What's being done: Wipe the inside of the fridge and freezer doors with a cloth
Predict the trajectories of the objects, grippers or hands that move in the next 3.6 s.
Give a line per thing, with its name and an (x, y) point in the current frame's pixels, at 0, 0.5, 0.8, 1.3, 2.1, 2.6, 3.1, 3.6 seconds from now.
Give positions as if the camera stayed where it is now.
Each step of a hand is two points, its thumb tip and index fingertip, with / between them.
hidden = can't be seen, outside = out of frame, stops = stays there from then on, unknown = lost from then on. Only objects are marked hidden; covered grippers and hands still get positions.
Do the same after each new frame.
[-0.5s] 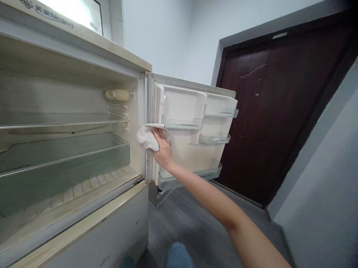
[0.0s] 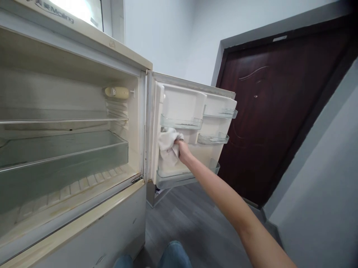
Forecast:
white cleaning cloth: (169, 145) (179, 141) (195, 160) (199, 162) (179, 118) (178, 118) (161, 113) (172, 119)
right hand: (173, 138)/(169, 138) (183, 136)/(180, 135) (195, 152)/(200, 154) (202, 153)/(202, 156) (177, 120)/(180, 120) (177, 121)/(181, 122) (157, 114)/(160, 118) (179, 126)/(170, 119)

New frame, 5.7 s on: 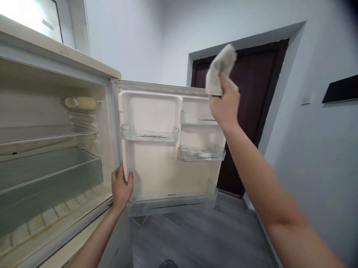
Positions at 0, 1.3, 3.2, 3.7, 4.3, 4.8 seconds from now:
white cleaning cloth: (219, 69) (212, 104) (197, 114) (230, 105) (286, 91) (224, 114)
right hand: (213, 92)/(205, 85) (210, 109)/(213, 109) (193, 112)/(199, 114) unknown

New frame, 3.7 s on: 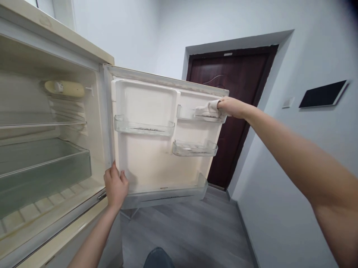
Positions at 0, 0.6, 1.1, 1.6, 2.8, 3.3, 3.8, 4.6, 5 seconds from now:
white cleaning cloth: (225, 103) (274, 93) (218, 111) (191, 107) (196, 129) (190, 130) (183, 131) (198, 130) (181, 127)

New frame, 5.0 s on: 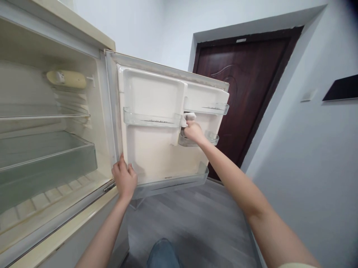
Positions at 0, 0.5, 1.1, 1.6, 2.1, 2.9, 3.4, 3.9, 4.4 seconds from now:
white cleaning cloth: (188, 121) (199, 129) (195, 126) (256, 138) (247, 141) (212, 139) (185, 139) (186, 122) (241, 133)
right hand: (186, 130)/(183, 131) (206, 132)/(204, 133) (200, 126)/(199, 129) (251, 134)/(257, 134) (251, 132)/(251, 134) (209, 137)/(207, 140) (188, 143)/(183, 139) (188, 124)/(187, 119) (251, 136)/(254, 130)

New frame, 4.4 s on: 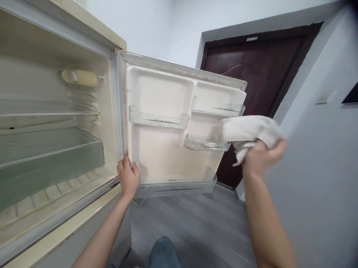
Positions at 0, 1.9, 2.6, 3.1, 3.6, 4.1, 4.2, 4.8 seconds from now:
white cleaning cloth: (251, 134) hidden (188, 152) (198, 151) (211, 144) (226, 135) (228, 137) (230, 138)

